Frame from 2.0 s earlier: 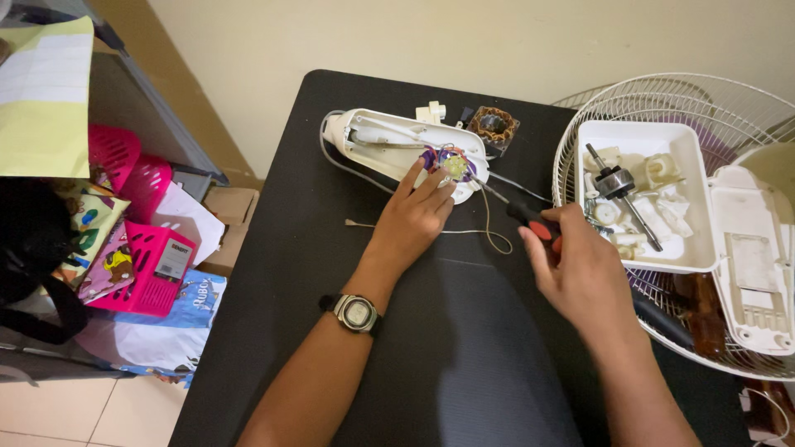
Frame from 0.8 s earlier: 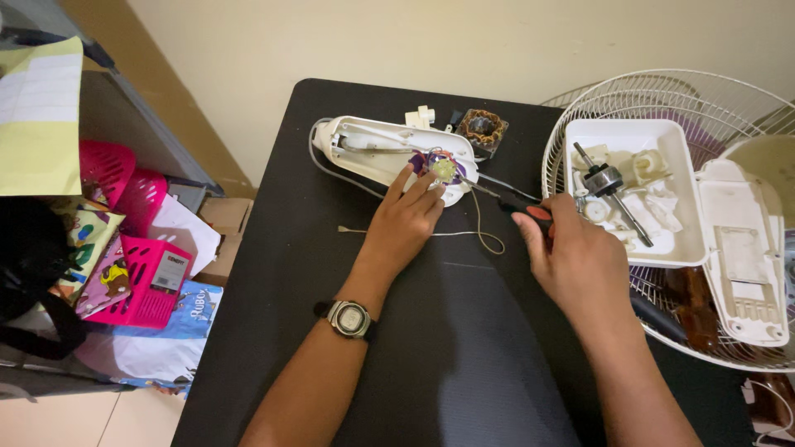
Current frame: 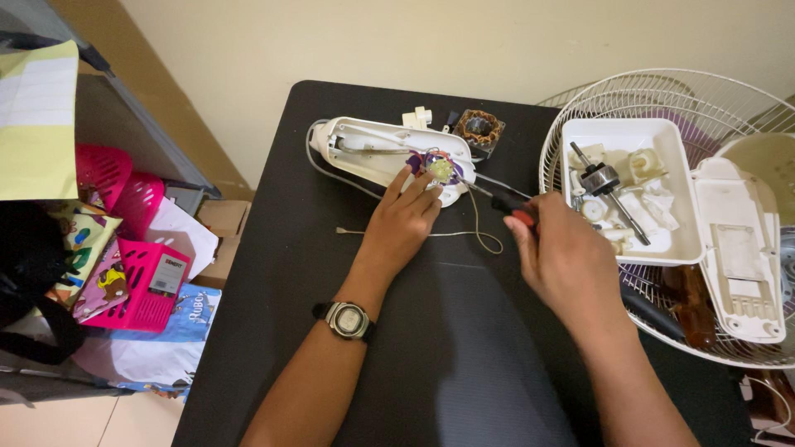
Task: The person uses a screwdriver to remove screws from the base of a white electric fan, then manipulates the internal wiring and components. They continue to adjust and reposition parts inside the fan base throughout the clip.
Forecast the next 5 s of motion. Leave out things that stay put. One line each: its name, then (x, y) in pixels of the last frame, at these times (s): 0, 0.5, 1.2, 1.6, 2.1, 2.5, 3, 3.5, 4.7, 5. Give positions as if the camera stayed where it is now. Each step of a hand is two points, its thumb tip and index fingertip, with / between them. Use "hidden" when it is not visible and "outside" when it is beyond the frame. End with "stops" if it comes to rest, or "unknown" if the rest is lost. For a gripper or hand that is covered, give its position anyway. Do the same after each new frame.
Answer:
right hand: (507, 222)/(535, 211) (517, 221)/(546, 220) (519, 221)/(552, 202) (511, 222)/(542, 224) (508, 214)/(536, 208) (506, 218)/(534, 218) (513, 213)/(546, 214) (499, 219)/(528, 213) (500, 214)/(527, 218) (499, 220)/(523, 207)

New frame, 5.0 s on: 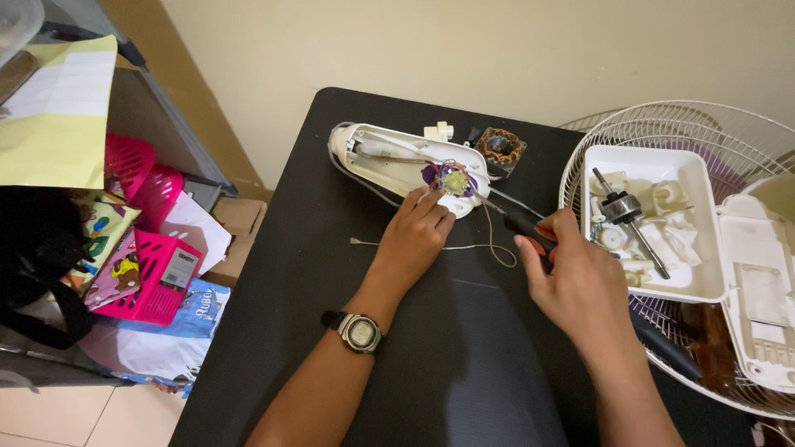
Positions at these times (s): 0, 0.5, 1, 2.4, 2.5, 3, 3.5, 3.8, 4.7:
red and black screwdriver: (514, 223) (515, 223) (517, 219) (515, 215) (517, 215) (519, 228) (551, 263) (532, 257) (517, 253)
white fan base housing with wiring: (410, 165) (412, 165) (412, 164) (414, 164) (414, 165) (418, 173) (410, 195) stops
left hand: (442, 222)/(448, 214) (443, 222)/(447, 215) (443, 222)/(449, 211) (445, 223)/(450, 213) (444, 223)/(449, 213) (445, 226)/(452, 216) (445, 229)/(453, 217) (446, 228)/(455, 217) (476, 267)/(492, 252)
right hand: (519, 242)/(544, 230) (521, 235)/(553, 236) (514, 234)/(542, 234) (509, 213)/(536, 233) (508, 213)/(535, 234) (518, 240)/(542, 242) (556, 297)/(561, 267) (531, 299)/(538, 263) (632, 265)/(623, 246)

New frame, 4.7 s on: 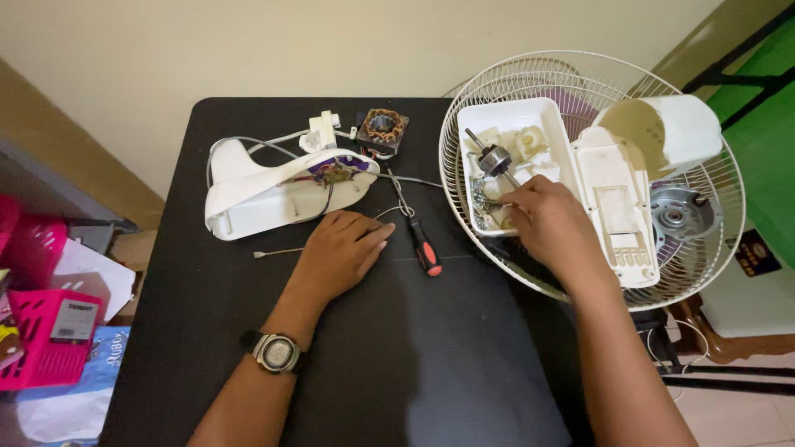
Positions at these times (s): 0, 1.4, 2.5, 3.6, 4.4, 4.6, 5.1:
white fan base housing with wiring: (288, 190) (288, 190) (300, 187) (294, 219) (316, 219) stops
small metal screw: hidden (372, 202) (353, 212) (336, 216) (329, 219) stops
grey power cord: (224, 139) (224, 139) (224, 139) (224, 139) (224, 139) (224, 139) (195, 201)
left hand: (382, 246)/(392, 228) (362, 229)/(369, 211) (264, 194)/(272, 167) (258, 177)/(212, 138) (287, 179)/(252, 131) (292, 198)/(259, 156) (280, 261)/(263, 266)
right hand: (510, 212)/(501, 198) (379, 208)/(381, 198) (360, 216)/(362, 208) (346, 222)/(346, 211) stops

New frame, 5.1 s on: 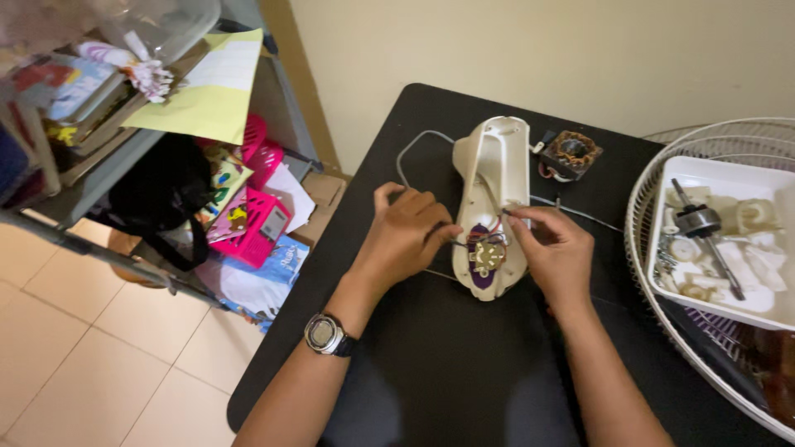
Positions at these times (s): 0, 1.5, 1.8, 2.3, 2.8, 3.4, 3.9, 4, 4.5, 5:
small metal screw: (504, 211) (498, 219) (497, 220) (509, 216) (502, 214) (498, 217) (528, 188) (510, 193) (519, 182) (517, 183)
grey power cord: (400, 161) (486, 106) (496, 109) (486, 97) (370, 197) (397, 197) stops
left hand: (458, 229)/(443, 227) (492, 117)/(497, 86) (505, 121)/(506, 95) (494, 110)/(495, 76) (378, 204)/(373, 192) (481, 175)/(460, 147) (476, 177)/(460, 140) (481, 181)/(470, 139) (484, 193)/(486, 156) (483, 221)/(481, 181)
right hand: (513, 221)/(517, 211) (504, 229)/(506, 217) (503, 230)/(506, 218) (513, 225)/(516, 213) (506, 224)/(511, 214) (504, 227)/(507, 216) (530, 201)/(535, 192) (518, 201)/(516, 194) (523, 194)/(527, 184) (521, 194)/(525, 186)

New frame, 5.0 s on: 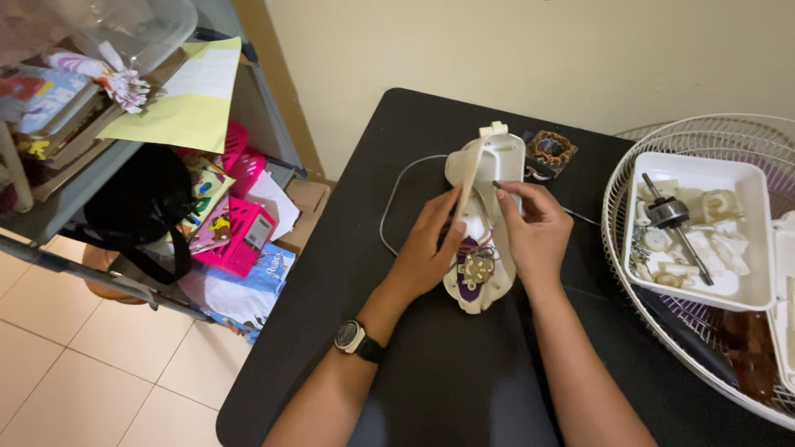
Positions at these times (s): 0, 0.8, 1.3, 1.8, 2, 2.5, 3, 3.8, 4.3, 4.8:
white fan base housing with wiring: (484, 220) (476, 205) (478, 207) (479, 207) (480, 207) (476, 205) stops
small metal screw: (496, 184) (505, 200) (506, 201) (508, 198) (505, 199) (501, 204) (477, 213) (480, 209) hidden hidden
left hand: (464, 222)/(460, 183) (448, 214)/(442, 179) (452, 214)/(445, 178) (452, 215)/(444, 179) (452, 217)/(444, 181) (451, 218)/(441, 180) (448, 216)/(442, 179) (450, 219)/(443, 182) stops
right hand: (500, 194)/(503, 186) (506, 215)/(508, 205) (508, 212)/(512, 204) (507, 206)/(513, 191) (507, 206)/(508, 191) (507, 209)/(508, 194) (478, 221)/(475, 203) (485, 213)/(480, 201) (472, 177)/(464, 165) (476, 183)/(471, 174)

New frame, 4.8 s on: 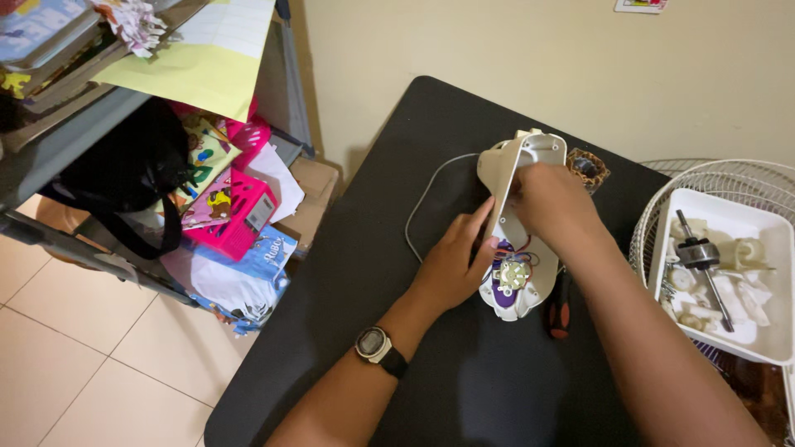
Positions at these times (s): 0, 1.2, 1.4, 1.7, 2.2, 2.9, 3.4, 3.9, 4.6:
small metal screw: hidden hidden (536, 203) (559, 218) (559, 219) (553, 225) hidden hidden hidden
left hand: (494, 241)/(490, 198) (495, 243)/(492, 202) (493, 243)/(490, 204) (500, 242)/(488, 192) (536, 242)/(490, 173) (518, 228)/(479, 178) (522, 231)/(503, 219) (521, 232)/(501, 212) (513, 224)/(505, 200)
right hand: (518, 201)/(512, 190) (522, 210)/(517, 198) (542, 212)/(539, 201) (560, 221)/(565, 203) (562, 223)/(565, 210) (557, 232)/(558, 216) (546, 229)/(547, 217) stops

